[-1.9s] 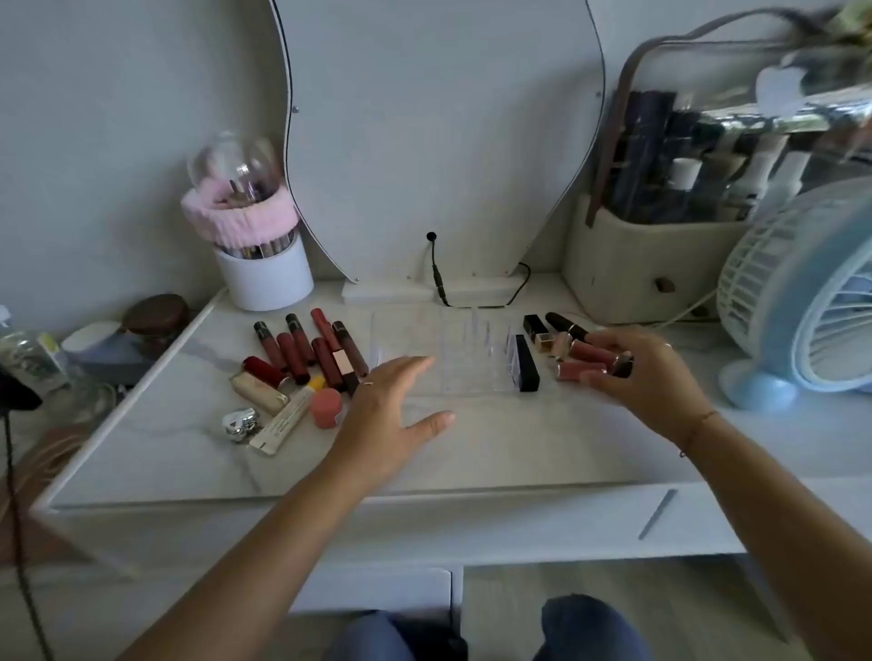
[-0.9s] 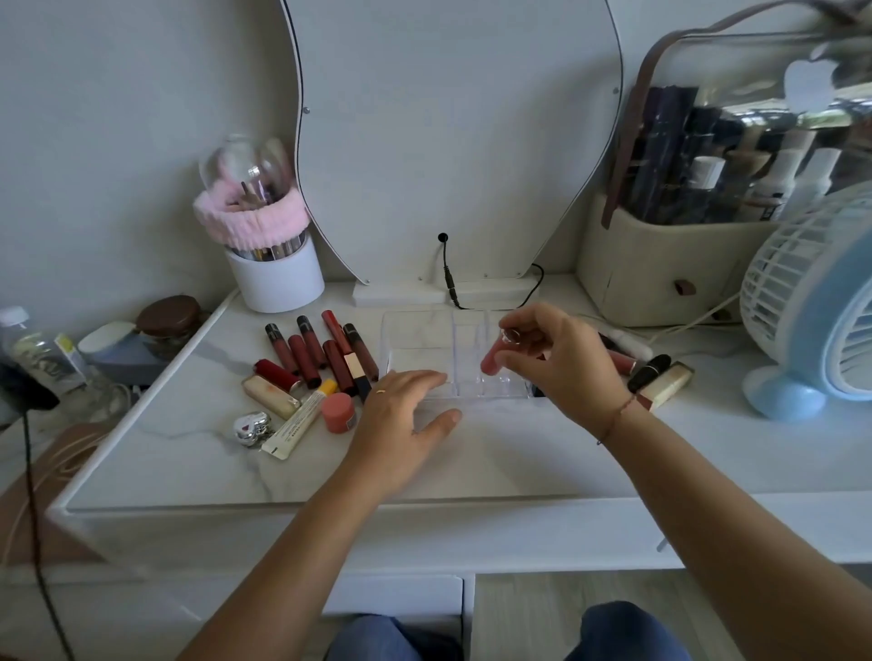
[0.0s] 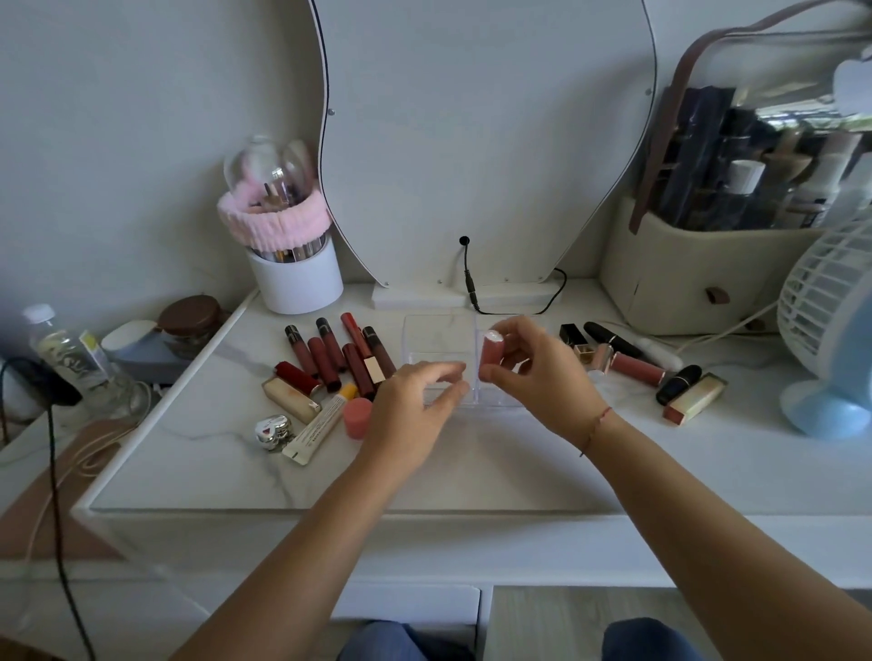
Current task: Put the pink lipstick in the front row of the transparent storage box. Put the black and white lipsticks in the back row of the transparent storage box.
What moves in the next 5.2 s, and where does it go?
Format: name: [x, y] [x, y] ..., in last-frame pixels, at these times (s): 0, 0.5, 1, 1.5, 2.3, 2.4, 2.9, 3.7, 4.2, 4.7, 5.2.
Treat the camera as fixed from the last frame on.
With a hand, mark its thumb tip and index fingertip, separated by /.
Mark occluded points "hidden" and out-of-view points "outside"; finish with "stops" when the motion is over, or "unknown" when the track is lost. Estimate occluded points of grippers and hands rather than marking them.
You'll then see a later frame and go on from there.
pink lipstick with silver end: [490, 356] [492, 364] [491, 376] stops
rose pink lipstick with silver end: [634, 368] [634, 368] [634, 368] [625, 364] [588, 340] [566, 348] [530, 356] [518, 368] [517, 376] stops
left hand: [466, 382]/[466, 363] [461, 393]/[468, 382] [464, 393]/[466, 382] [464, 396]/[464, 384] [462, 396]/[465, 382] stops
right hand: [482, 368]/[486, 340] [491, 356]/[489, 335] [489, 365]/[488, 337] [626, 360]/[626, 347] [581, 341]/[573, 329] [564, 349]/[557, 335] [526, 349]/[523, 322] [515, 362]/[510, 338] [546, 345]/[541, 324] [586, 369]/[586, 356] [588, 379]/[588, 334]

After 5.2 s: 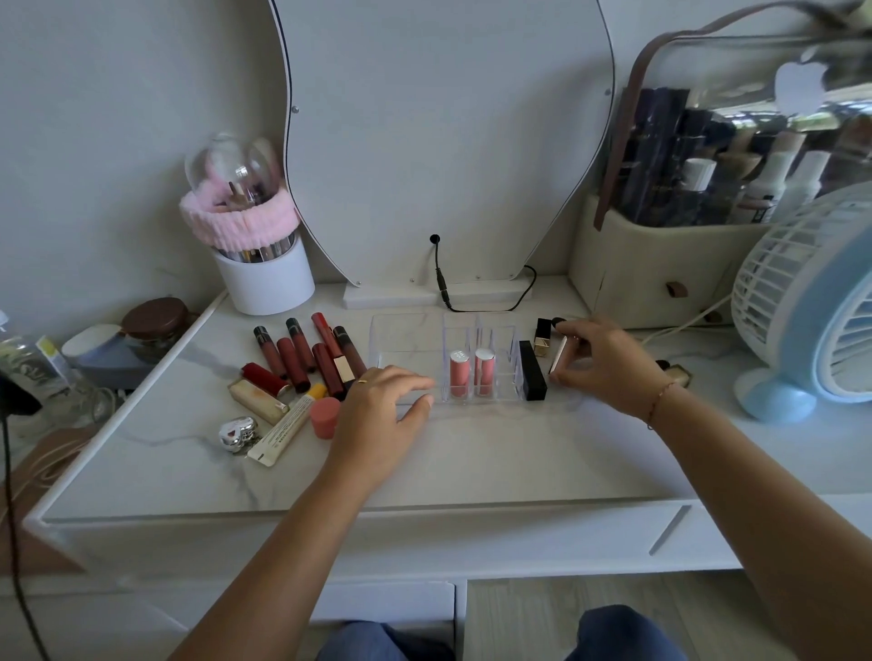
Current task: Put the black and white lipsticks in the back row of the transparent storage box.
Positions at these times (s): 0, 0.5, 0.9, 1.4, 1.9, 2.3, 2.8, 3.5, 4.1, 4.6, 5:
nude pink lipstick: [563, 356] [552, 358] [513, 348] [508, 370] stops
gold square lipstick: [677, 376] [677, 376] [677, 376] [677, 376] [662, 386] [628, 407] [568, 352] [498, 317] [504, 322] stops
black bullet lipstick with silver band: [662, 365] [662, 365] [662, 365] [662, 365] [662, 365] [662, 365] [662, 365] [662, 365] [662, 365] [682, 418] [694, 402]
right hand: [555, 373]/[555, 329] [557, 351]/[554, 331] [521, 338]/[515, 313] [527, 350]/[525, 325] [624, 392]/[650, 356] [611, 411]/[621, 382] [552, 336]/[552, 328] [496, 307]/[497, 292] [548, 347]/[543, 306] [641, 432]/[633, 397] [652, 407]/[645, 396]

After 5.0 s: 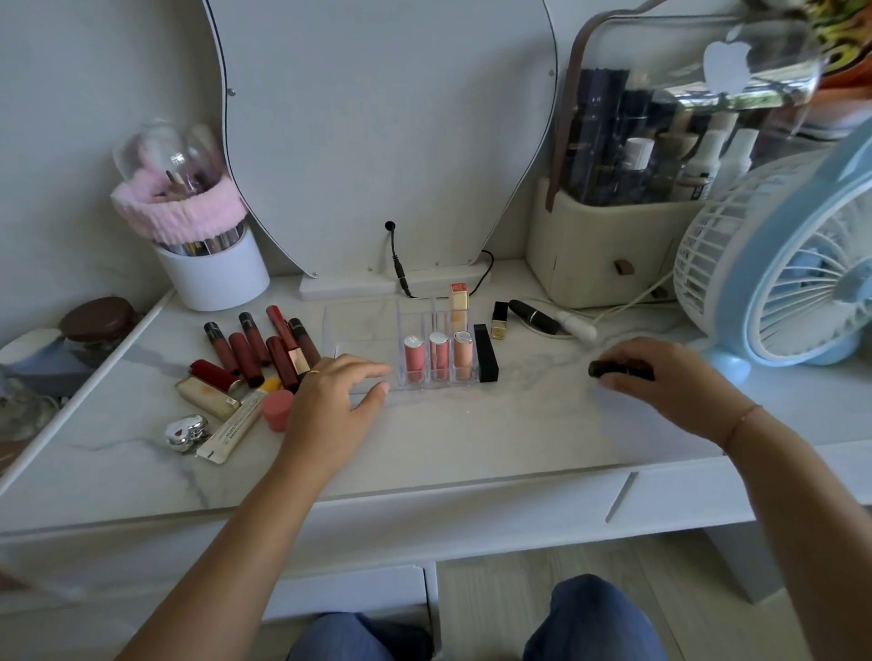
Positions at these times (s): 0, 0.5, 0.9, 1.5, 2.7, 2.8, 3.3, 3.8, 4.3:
black bullet lipstick with silver band: [620, 369] [428, 257] [394, 274] [411, 309] [419, 312] stops
black and gold square lipstick: [499, 319] [499, 319] [499, 319] [499, 319] [500, 313] [504, 315] [514, 327] [465, 298] [459, 319]
right hand: [602, 381]/[594, 371] [435, 262]/[430, 241] [416, 269]/[412, 255] [422, 303]/[411, 294] [493, 338]/[486, 290] [494, 344]/[488, 293] [503, 349]/[494, 316] [473, 290]/[467, 264] [465, 313]/[461, 304]

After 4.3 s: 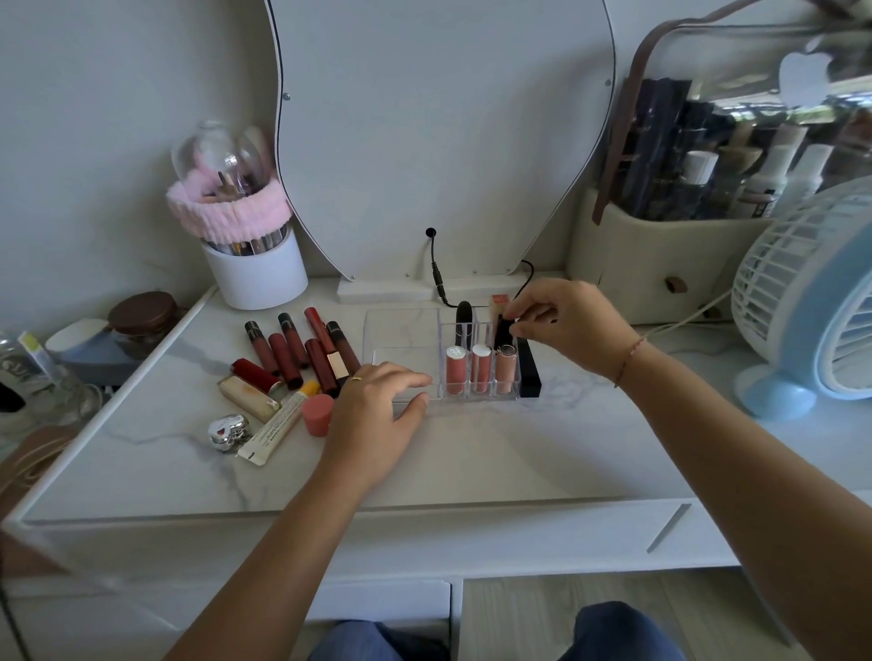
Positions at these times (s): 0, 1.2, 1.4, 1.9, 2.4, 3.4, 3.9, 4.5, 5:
long black rectangular lipstick: [527, 368] [553, 338] [531, 261] [454, 283] [451, 296] [450, 302] [451, 300] [453, 291] [441, 280]
left hand: [422, 393]/[429, 380] [422, 392]/[429, 378] [420, 393]/[429, 379] [421, 392]/[430, 378] [421, 392]/[430, 376] [422, 392]/[431, 376] [439, 303]/[429, 279] [460, 293]/[459, 274] [447, 272]/[444, 247]
right hand: [511, 326]/[506, 316] [546, 325]/[535, 296] [526, 240]/[523, 206] [457, 268]/[445, 243] [448, 282]/[435, 261] [445, 285]/[437, 266] [464, 309]/[463, 292] [466, 303]/[463, 296] [461, 301]/[457, 293]

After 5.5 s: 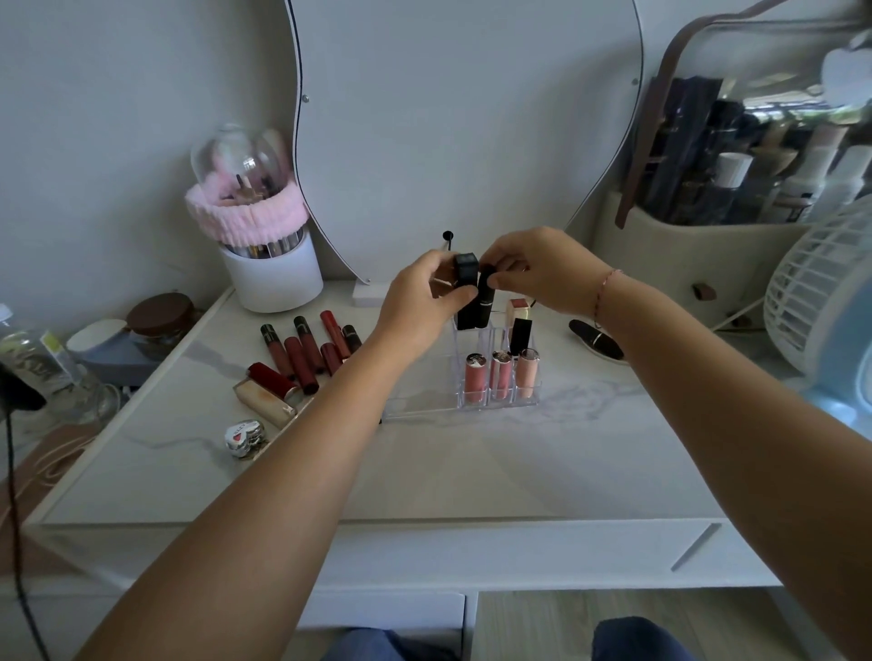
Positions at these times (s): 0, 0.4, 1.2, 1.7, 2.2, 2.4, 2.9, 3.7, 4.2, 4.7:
long black rectangular lipstick: [466, 290] [463, 324] stops
black rounded lipstick with gold band: [595, 339] [595, 339] [598, 341] [585, 308] [470, 327] [472, 335] stops
white lipstick: hidden hidden hidden hidden [644, 359] [644, 359] [638, 355] [630, 349] [510, 294] [498, 341]
left hand: [474, 285]/[468, 261] [468, 317]/[462, 297] [448, 384]/[442, 361] [453, 412]/[448, 381] stops
right hand: [491, 277]/[481, 268] [486, 301]/[473, 293] [585, 334]/[586, 318] [575, 302]/[574, 274] [473, 316]/[469, 302] [473, 323]/[471, 310] [515, 306]/[515, 285] [642, 347]/[639, 334] [526, 271]/[513, 257] [492, 319]/[490, 311]

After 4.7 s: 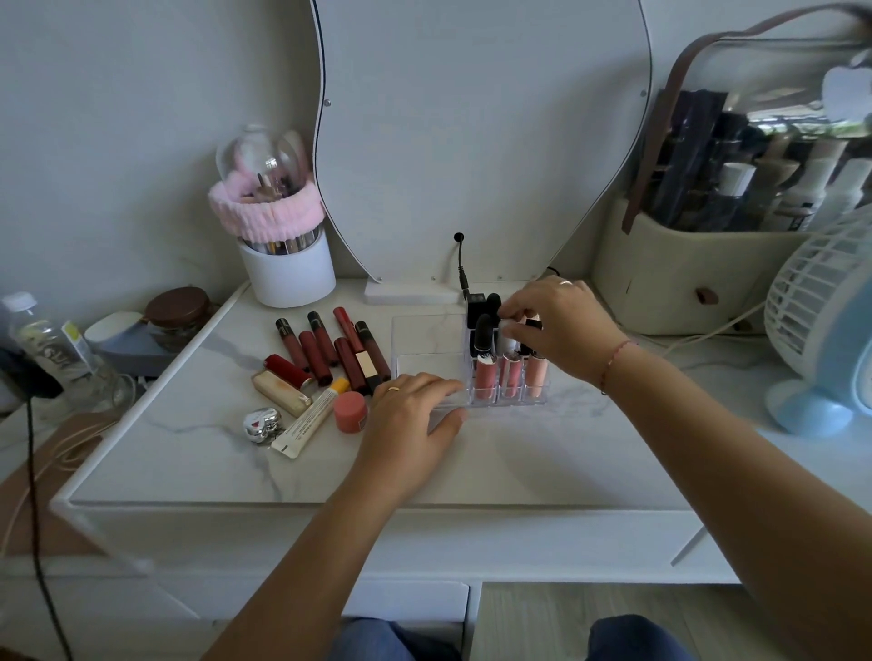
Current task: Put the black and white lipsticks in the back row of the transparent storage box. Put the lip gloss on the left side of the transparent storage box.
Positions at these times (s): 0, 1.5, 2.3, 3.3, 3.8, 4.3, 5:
coral lip gloss with black cap: [292, 343] [294, 346] [288, 334] [420, 317] stops
left hand: [462, 403]/[462, 380] [283, 311]/[274, 332] [289, 304]/[276, 297] [431, 293]/[427, 272] [432, 293]/[428, 270] [431, 294]/[424, 270] [277, 353]/[278, 344]
right hand: [503, 316]/[500, 309] [531, 397]/[549, 348] stops

